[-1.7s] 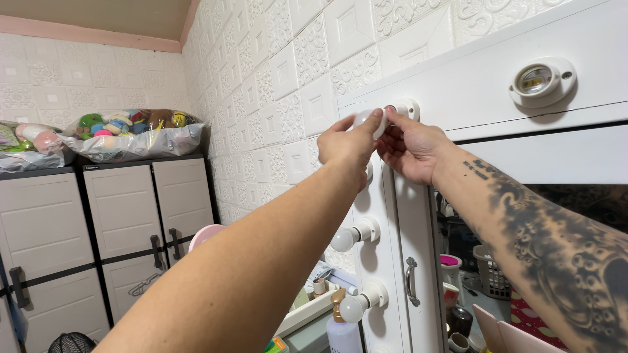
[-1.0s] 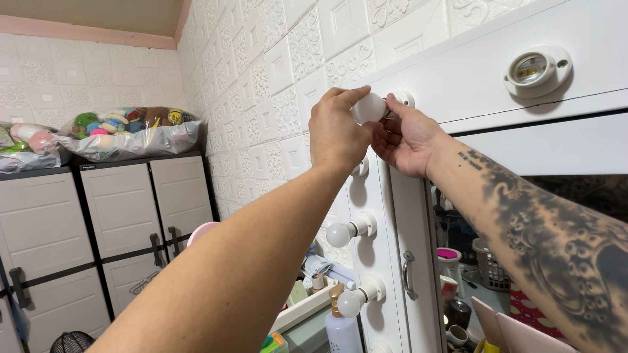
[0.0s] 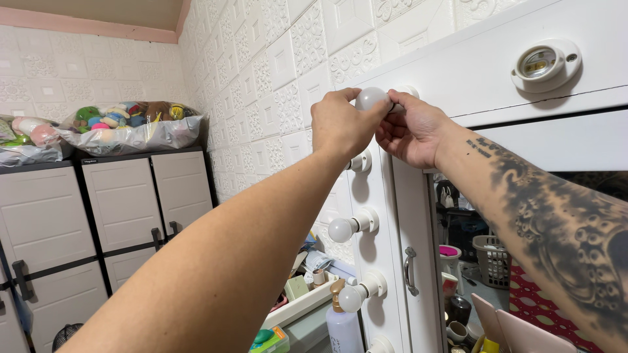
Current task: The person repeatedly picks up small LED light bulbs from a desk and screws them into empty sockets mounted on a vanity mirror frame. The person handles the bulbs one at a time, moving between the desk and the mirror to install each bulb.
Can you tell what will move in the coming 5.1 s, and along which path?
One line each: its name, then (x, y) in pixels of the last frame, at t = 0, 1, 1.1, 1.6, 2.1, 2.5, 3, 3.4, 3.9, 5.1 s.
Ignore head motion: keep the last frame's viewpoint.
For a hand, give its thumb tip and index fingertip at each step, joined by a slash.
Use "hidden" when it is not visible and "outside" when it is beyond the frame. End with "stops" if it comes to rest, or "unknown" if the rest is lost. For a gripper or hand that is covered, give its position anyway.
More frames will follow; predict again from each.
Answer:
small white LED bulb: (374, 101) (375, 102) (375, 103) (374, 104) (375, 104) (376, 103) (375, 102) (373, 103) (401, 82) (401, 82)
left hand: (384, 104)/(363, 101) (381, 109)/(362, 92) (379, 114)/(367, 88) (384, 96)/(360, 105) (384, 113)/(372, 85) (390, 102)/(361, 102) (388, 104)/(358, 96) (387, 104)/(361, 98) (360, 117)/(342, 116) (184, 163)/(265, 177)
right hand: (391, 89)/(377, 110) (393, 91)/(381, 112) (393, 91)/(381, 113) (395, 94)/(384, 111) (395, 93)/(385, 113) (398, 93)/(384, 111) (396, 90)/(383, 111) (398, 95)/(387, 114) (405, 101)/(392, 122) (584, 117)/(480, 164)

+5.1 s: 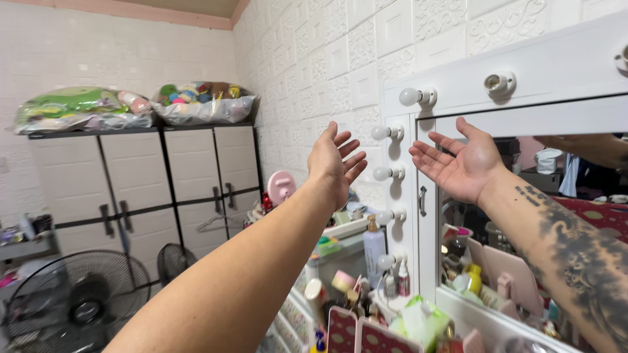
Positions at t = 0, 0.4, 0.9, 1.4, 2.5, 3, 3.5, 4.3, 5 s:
left hand: (332, 127)/(348, 135) (303, 143)/(327, 152) (300, 187)/(344, 192) unknown
right hand: (460, 120)/(431, 136) (485, 131)/(446, 151) outside/(548, 186) unknown

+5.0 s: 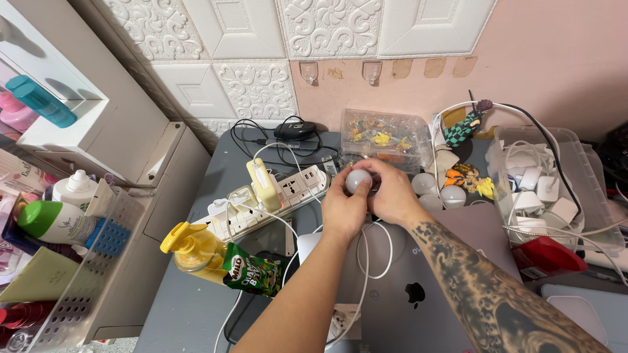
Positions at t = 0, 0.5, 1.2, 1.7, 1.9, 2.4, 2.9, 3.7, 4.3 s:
small white LED bulb: (359, 181) (350, 182) (357, 174) (358, 133) (289, 79) hidden hidden outside outside
left hand: (367, 183)/(349, 171) (345, 175)/(341, 173) (351, 172)/(346, 164) (349, 130)/(343, 112) (276, 67)/(271, 45) unknown
right hand: (360, 197)/(357, 167) (364, 190)/(363, 173) (380, 163)/(379, 160) (398, 121)/(393, 117) (353, 52)/(334, 46) outside unknown

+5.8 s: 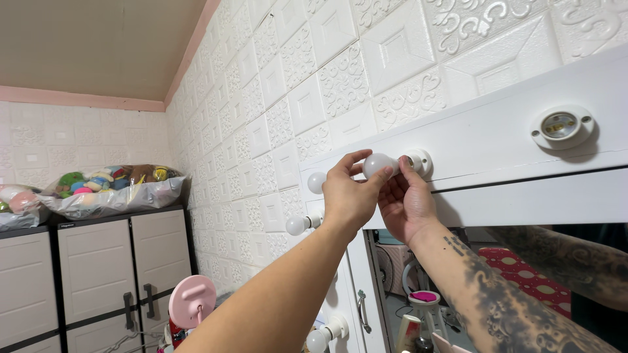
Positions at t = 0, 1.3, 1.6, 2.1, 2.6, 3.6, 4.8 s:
small white LED bulb: (381, 167) (396, 164) (393, 165) (397, 166) (391, 161) stops
left hand: (388, 171)/(369, 155) (407, 160)/(379, 165) (405, 164)/(381, 154) (389, 180)/(408, 156) (408, 162)/(379, 156) (405, 161)/(379, 157) (402, 149)/(379, 166)

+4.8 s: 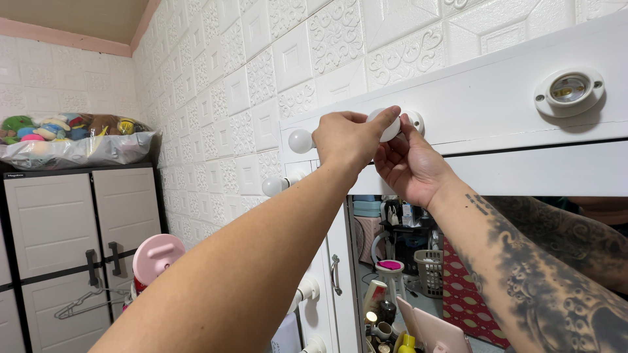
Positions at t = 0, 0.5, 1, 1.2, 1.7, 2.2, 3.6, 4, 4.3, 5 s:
left hand: (397, 110)/(370, 128) (402, 125)/(374, 112) (396, 123)/(375, 107) (400, 115)/(376, 131) (392, 137)/(384, 108) (399, 113)/(377, 136) (397, 123)/(379, 125) (400, 134)/(381, 110) (400, 130)/(381, 109) (403, 134)/(377, 113)

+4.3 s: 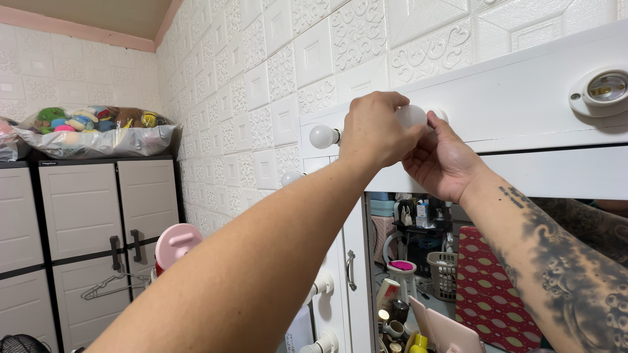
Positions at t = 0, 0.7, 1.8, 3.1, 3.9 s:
small white LED bulb: (412, 120) (413, 123) (447, 91) stops
left hand: (422, 128)/(403, 108) (424, 133)/(398, 112) (280, 147)/(311, 162) unknown
right hand: (434, 113)/(407, 132) (434, 115)/(415, 133) (476, 138)/(433, 152) unknown

